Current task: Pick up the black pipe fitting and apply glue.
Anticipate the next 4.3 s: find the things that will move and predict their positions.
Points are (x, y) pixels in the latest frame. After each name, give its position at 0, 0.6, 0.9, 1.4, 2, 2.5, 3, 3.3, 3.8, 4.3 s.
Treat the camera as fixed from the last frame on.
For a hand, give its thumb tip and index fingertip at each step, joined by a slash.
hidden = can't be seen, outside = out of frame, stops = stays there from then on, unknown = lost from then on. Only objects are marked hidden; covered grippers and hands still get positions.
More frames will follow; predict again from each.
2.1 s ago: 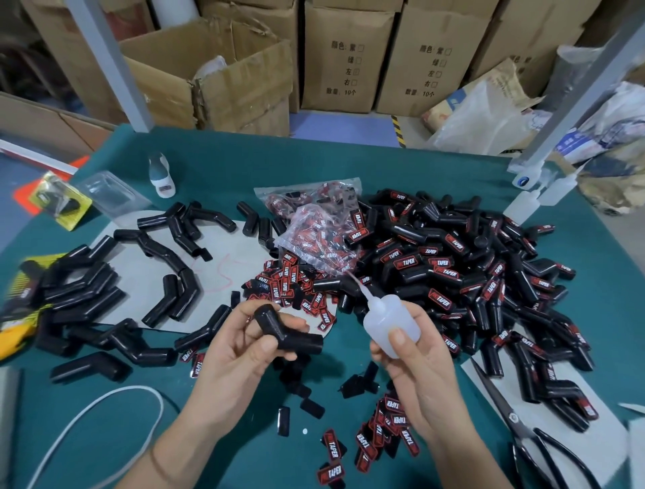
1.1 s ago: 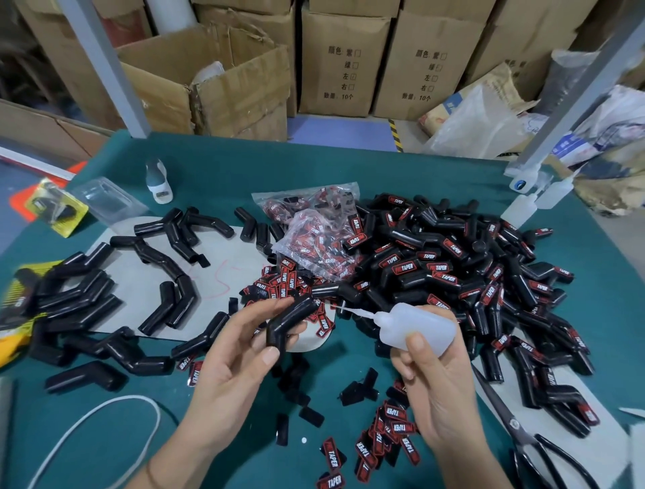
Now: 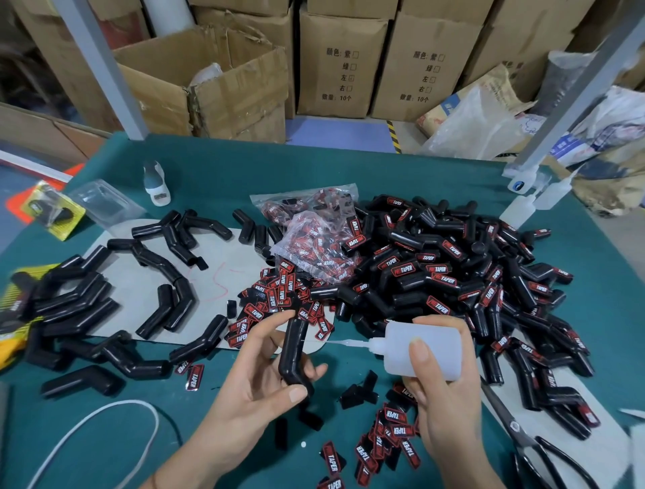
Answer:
black angled pipe fitting: (292, 355) (255, 337) (252, 337) (259, 322) (283, 359) (292, 369) stops
white glue squeeze bottle: (421, 350) (398, 353) (396, 354) (407, 348) (432, 356) (430, 359) stops
left hand: (309, 387)/(293, 316) (278, 351)/(287, 346) (274, 352)/(281, 343) (255, 337)/(270, 349) (291, 364)/(295, 318) (314, 404)/(304, 323) (311, 402)/(305, 324) (313, 406)/(310, 325) (315, 412)/(310, 325) (316, 412)/(311, 324)
right hand: (420, 341)/(416, 324) (398, 345)/(391, 329) (395, 345)/(389, 329) (405, 340)/(395, 332) (424, 351)/(423, 329) (425, 345)/(419, 329) stops

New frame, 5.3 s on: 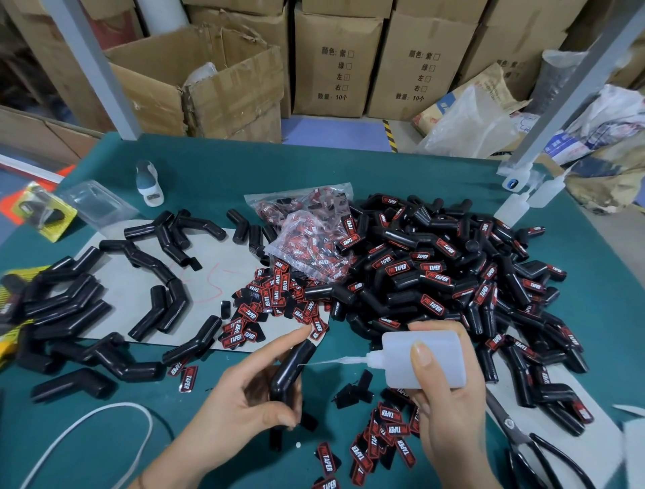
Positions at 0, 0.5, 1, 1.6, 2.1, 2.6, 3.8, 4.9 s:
left hand: (308, 413)/(304, 326) (309, 415)/(305, 326) (310, 417)/(307, 326) (296, 421)/(306, 330) (302, 419)/(306, 330) (301, 421)/(307, 331) (300, 413)/(303, 329) (289, 417)/(304, 332)
right hand: (416, 344)/(409, 328) (414, 347)/(407, 330) (408, 351)/(401, 331) (411, 350)/(404, 332) (410, 348)/(405, 332) (409, 355)/(405, 335) stops

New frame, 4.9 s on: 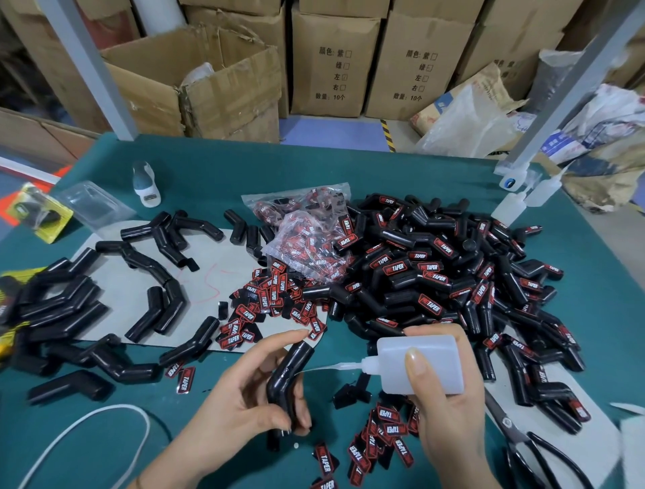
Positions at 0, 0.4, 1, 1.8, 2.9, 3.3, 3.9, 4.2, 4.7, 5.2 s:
black angled pipe fitting: (284, 377) (284, 379) (284, 380) (286, 382) (286, 382) (291, 380) (308, 369) stops
white glue squeeze bottle: (418, 365) (413, 368) (418, 368) (421, 365) (426, 363) (437, 350) (420, 366) stops
left hand: (286, 418)/(302, 332) (307, 413)/(302, 328) (308, 421)/(302, 330) (312, 425)/(305, 333) (312, 427)/(305, 337) (277, 361)/(286, 326) (291, 382)/(299, 358) (293, 384)/(299, 360) (297, 382)/(300, 360) (292, 384)/(299, 360)
right hand: (408, 357)/(406, 336) (404, 359)/(401, 338) (408, 358)/(406, 338) (411, 351)/(409, 334) (421, 345)/(417, 328) (427, 341)/(424, 331) (412, 352)/(406, 332) (410, 357)/(411, 335) stops

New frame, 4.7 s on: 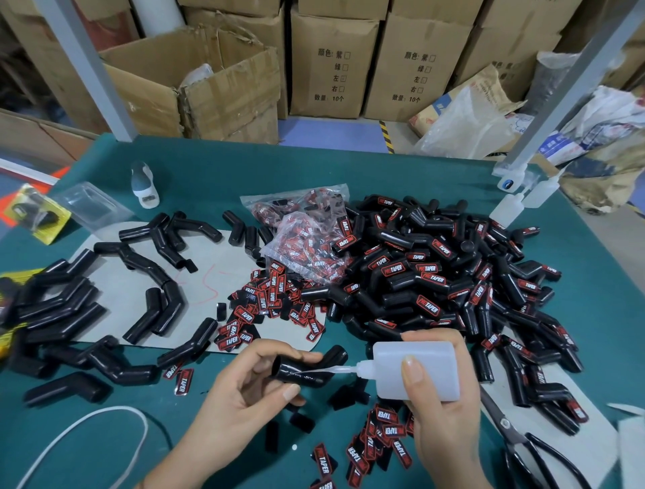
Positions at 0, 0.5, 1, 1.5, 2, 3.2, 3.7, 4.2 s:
black angled pipe fitting: (308, 372) (307, 372) (309, 372) (311, 371) (310, 370) (299, 345) (294, 341) (295, 342)
left hand: (296, 384)/(298, 362) (291, 386)/(297, 361) (294, 385)/(299, 360) (298, 382)/(299, 359) (296, 380)/(294, 358) (272, 367)/(278, 351) (268, 366)/(272, 352) (267, 372)/(277, 356)
right hand: (406, 363)/(406, 339) (408, 363)/(409, 341) (405, 364)/(406, 341) (408, 365)/(409, 341) (408, 365)/(410, 344) (411, 367)/(414, 343) (400, 374)/(411, 351) (397, 373)/(405, 350)

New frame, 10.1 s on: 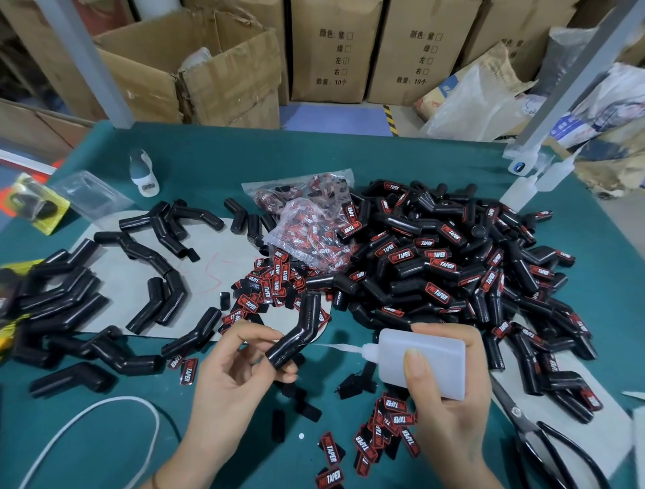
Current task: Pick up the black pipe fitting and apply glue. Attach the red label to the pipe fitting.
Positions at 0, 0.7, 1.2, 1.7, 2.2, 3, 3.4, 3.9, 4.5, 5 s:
black angled pipe fitting: (300, 333) (300, 332) (301, 331) (293, 321) (269, 300) (276, 302) (274, 300) (285, 303) (266, 322) (262, 341)
white glue squeeze bottle: (420, 363) (412, 366) (418, 363) (431, 346) (343, 327) stops
red TAPER label: (330, 450) (330, 450) (330, 450) (330, 450) (330, 450) (330, 450) (327, 449) (332, 457) (319, 423) (312, 428)
left hand: (271, 359)/(280, 345) (271, 357)/(280, 344) (271, 360)/(281, 348) (266, 346)/(272, 334) (244, 320)/(249, 301) (244, 319)/(255, 302) (241, 320)/(255, 300) (266, 330)/(266, 295) (237, 309)/(248, 280) (245, 317)/(260, 301)
right hand: (410, 356)/(419, 330) (401, 361)/(410, 339) (407, 359)/(417, 338) (427, 333)/(425, 319) (332, 335)/(347, 324) (373, 341)/(377, 335) (324, 447)/(317, 425) (331, 445)/(327, 428) (323, 413)/(322, 399) (316, 415)/(312, 418)

